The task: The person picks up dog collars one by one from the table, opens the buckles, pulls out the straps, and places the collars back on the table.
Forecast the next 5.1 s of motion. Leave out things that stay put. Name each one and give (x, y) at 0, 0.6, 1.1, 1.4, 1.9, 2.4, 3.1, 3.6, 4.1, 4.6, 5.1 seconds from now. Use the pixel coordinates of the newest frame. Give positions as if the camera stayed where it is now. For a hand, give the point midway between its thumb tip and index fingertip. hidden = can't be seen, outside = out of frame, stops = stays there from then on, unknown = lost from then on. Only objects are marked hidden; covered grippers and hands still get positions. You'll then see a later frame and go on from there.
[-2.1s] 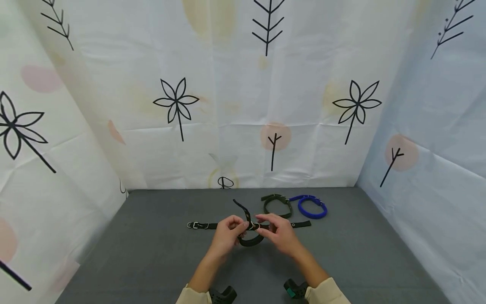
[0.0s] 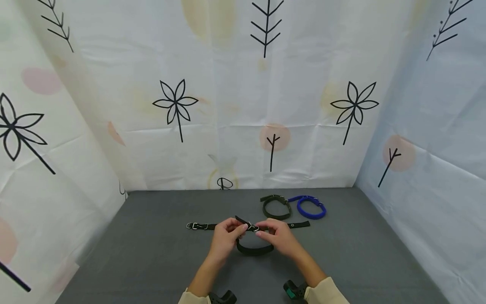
black dog collar: (254, 241) (251, 241) (250, 245) (251, 253) (255, 244) (258, 238) (256, 236) (255, 234) stops
left hand: (245, 228) (238, 226) (231, 222) (223, 217) (210, 217) (199, 219) (195, 231) (194, 232) (193, 233) (203, 219) (244, 207)
right hand: (256, 232) (259, 232) (271, 232) (280, 224) (298, 220) (317, 221) (314, 231) (312, 234) (312, 234) (301, 210) (292, 203)

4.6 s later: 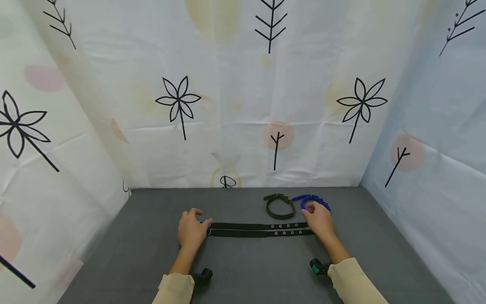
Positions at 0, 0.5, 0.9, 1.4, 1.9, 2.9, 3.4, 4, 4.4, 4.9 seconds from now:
olive green dog collar: (280, 207) (280, 207) (280, 207) (276, 208) (271, 209) (264, 230) stops
left hand: (206, 218) (247, 206) (261, 207) (263, 206) (253, 208) (263, 219) (262, 224) (261, 224) stops
right hand: (305, 210) (296, 203) (291, 202) (289, 202) (285, 204) (267, 220) (266, 221) (271, 216) (263, 218) (269, 213)

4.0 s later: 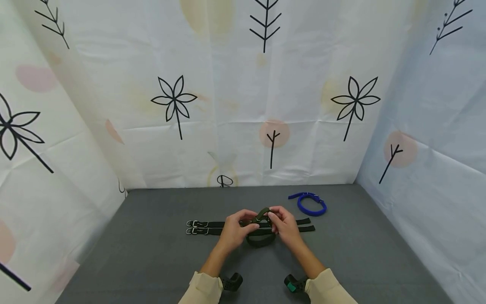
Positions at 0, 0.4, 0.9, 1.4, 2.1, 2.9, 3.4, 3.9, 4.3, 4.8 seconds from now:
olive green dog collar: (260, 229) (258, 230) (259, 231) (259, 230) (259, 222) (259, 227) (256, 225) (253, 233) stops
left hand: (258, 222) (257, 224) (256, 225) (257, 226) (258, 221) (260, 226) (254, 220) (250, 218) (247, 217) (239, 215)
right hand: (267, 214) (260, 216) (265, 211) (265, 212) (262, 214) (263, 213) (257, 215) (258, 219) (259, 226) (263, 228)

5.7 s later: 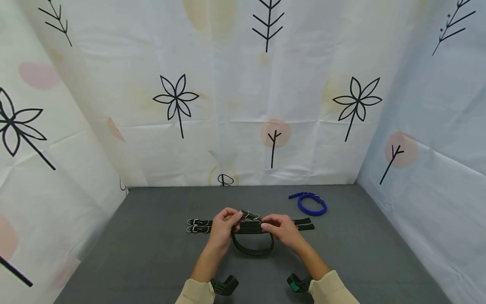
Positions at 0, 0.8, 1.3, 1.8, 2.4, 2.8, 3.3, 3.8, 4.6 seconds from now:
olive green dog collar: (253, 241) (250, 262) (249, 266) (249, 264) (246, 248) (249, 243) (255, 236) stops
left hand: (240, 216) (237, 215) (233, 217) (225, 218) (200, 218) (194, 225) (191, 234) (191, 236) (187, 233)
right hand: (261, 226) (264, 222) (271, 222) (272, 220) (294, 213) (308, 221) (316, 238) (315, 238) (322, 229)

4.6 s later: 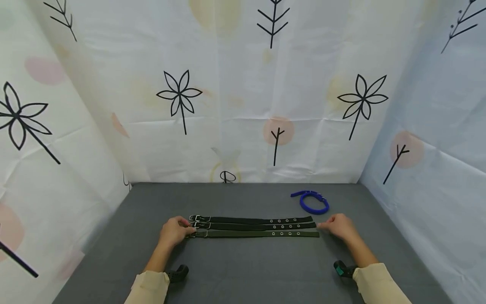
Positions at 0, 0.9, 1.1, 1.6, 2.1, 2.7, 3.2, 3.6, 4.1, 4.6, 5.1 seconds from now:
blue dog collar: (314, 203) (313, 203) (312, 202) (294, 202) (288, 203) (282, 199) (274, 207) (273, 219) (266, 220) (264, 222) (262, 221)
left hand: (189, 229) (224, 223) (230, 224) (259, 214) (276, 206) (271, 200) (259, 206) (260, 212) (261, 215) (262, 218) (259, 215)
right hand: (324, 228) (328, 209) (326, 208) (308, 206) (300, 207) (294, 202) (286, 212) (279, 212) (269, 217) (265, 217) (264, 213)

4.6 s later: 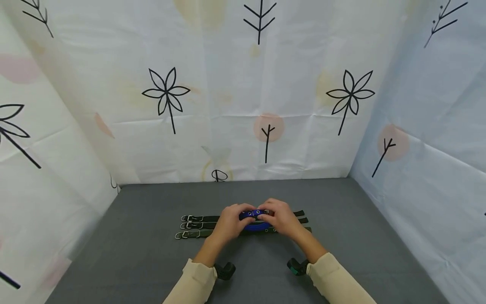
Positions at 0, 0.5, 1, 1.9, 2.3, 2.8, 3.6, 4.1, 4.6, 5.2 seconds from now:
blue dog collar: (257, 220) (254, 219) (250, 220) (250, 221) (248, 223) (252, 219) (255, 207) (249, 222) (251, 220) (246, 226)
left hand: (254, 216) (251, 213) (249, 215) (248, 216) (248, 219) (249, 217) (249, 216) (248, 219) (249, 219) (242, 213)
right hand: (257, 215) (256, 210) (252, 210) (257, 207) (253, 210) (258, 201) (253, 207) (249, 209) (253, 207) (252, 215)

